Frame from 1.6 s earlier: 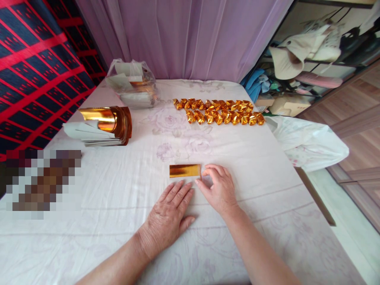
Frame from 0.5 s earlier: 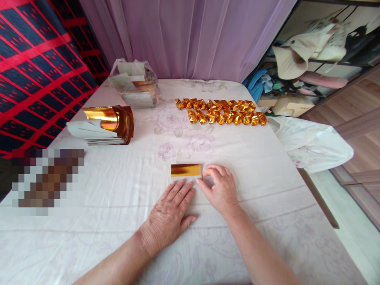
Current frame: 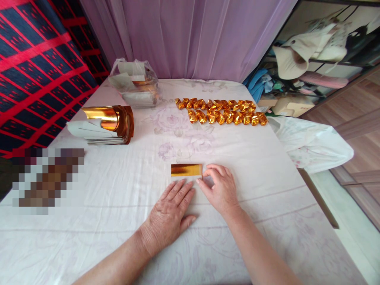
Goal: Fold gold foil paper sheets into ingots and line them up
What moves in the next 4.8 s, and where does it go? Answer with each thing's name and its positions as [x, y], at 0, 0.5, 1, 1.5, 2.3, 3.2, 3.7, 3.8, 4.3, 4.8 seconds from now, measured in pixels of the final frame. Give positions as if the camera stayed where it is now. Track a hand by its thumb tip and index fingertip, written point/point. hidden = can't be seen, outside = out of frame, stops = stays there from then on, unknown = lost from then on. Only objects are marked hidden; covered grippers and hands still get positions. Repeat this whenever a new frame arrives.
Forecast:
left hand: [195, 216]/[194, 191] [195, 215]/[195, 192] [195, 215]/[196, 191] [194, 211]/[189, 185] [193, 210]/[190, 185] [193, 210]/[190, 186] [193, 209]/[190, 185] [193, 209]/[190, 185] [193, 209]/[191, 186] [192, 209]/[192, 188]

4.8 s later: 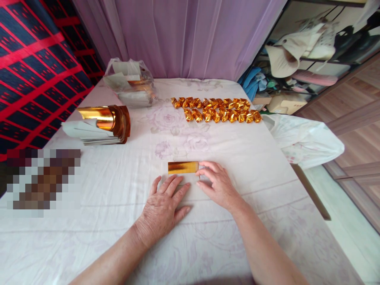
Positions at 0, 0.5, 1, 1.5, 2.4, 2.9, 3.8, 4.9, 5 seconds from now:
left hand: [189, 205]/[188, 186] [180, 203]/[183, 188] [171, 195]/[176, 190] [167, 192]/[172, 190] [168, 190]/[172, 191] stops
right hand: [199, 181]/[196, 176] [199, 181]/[196, 176] [200, 181]/[196, 176] [199, 181]/[196, 176] [196, 179]/[196, 177] [200, 179]/[196, 177] [198, 179]/[196, 178] [189, 182]/[187, 184] [188, 182]/[187, 184]

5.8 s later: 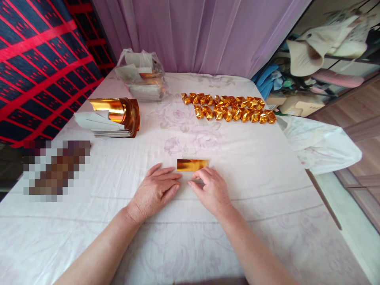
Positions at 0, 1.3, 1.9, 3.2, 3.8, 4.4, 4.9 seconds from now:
left hand: [177, 186]/[180, 188] [184, 192]/[180, 187] [182, 190]/[181, 185] [176, 184]/[174, 177] [180, 183]/[177, 171] [177, 182]/[177, 173] [177, 182]/[176, 175]
right hand: [191, 181]/[193, 181] [201, 180]/[193, 181] [194, 180]/[194, 181] [213, 172]/[209, 170] [206, 178]/[202, 170] [206, 178]/[202, 173] [206, 177]/[205, 178]

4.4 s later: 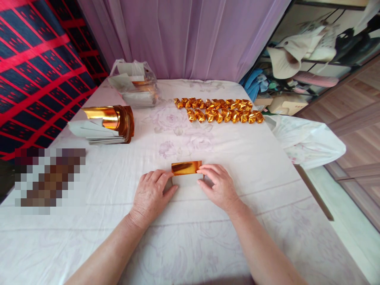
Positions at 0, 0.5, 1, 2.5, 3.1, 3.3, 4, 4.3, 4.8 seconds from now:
gold foil paper sheet with white back: [186, 169] [187, 170] [188, 169] [188, 173] [187, 183] stops
right hand: [200, 179]/[197, 173] [201, 178]/[199, 178] [201, 174]/[199, 178] [201, 181]/[198, 184] unknown

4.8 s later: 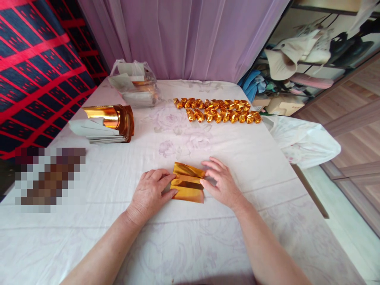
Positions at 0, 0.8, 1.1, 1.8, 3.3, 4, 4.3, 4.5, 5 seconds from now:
gold foil paper sheet with white back: [188, 182] [185, 175] [180, 172] [180, 169] [191, 170] [187, 175] stops
left hand: [173, 188]/[175, 176] [180, 190]/[187, 184] [189, 197]/[190, 185] [185, 190]/[185, 180] [184, 193]/[187, 180] [187, 195]/[186, 178] [184, 194]/[184, 178] [184, 193]/[185, 179] [178, 190]/[181, 184]
right hand: [203, 179]/[203, 181] [200, 175]/[202, 178] [195, 177]/[196, 178] [191, 187]/[187, 182] [200, 169]/[205, 179] [209, 179]/[197, 171] [207, 180]/[192, 176] [207, 183]/[189, 176] [201, 183]/[192, 181]

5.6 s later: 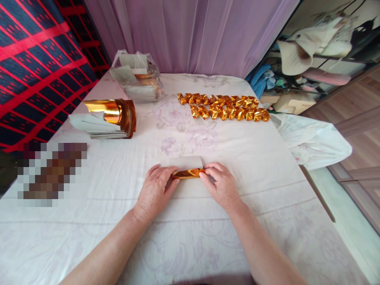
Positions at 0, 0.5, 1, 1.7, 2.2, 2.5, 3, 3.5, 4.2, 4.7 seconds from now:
left hand: [176, 179]/[179, 170] [187, 192]/[191, 176] [191, 197]/[191, 176] [192, 198]/[191, 178] [192, 198]/[190, 177] [190, 198]/[189, 180] stops
right hand: [202, 173]/[202, 177] [202, 171]/[203, 177] [203, 170]/[204, 174] [203, 171]/[204, 173] [203, 171]/[199, 168] [203, 172]/[198, 168] [200, 177]/[197, 170] stops

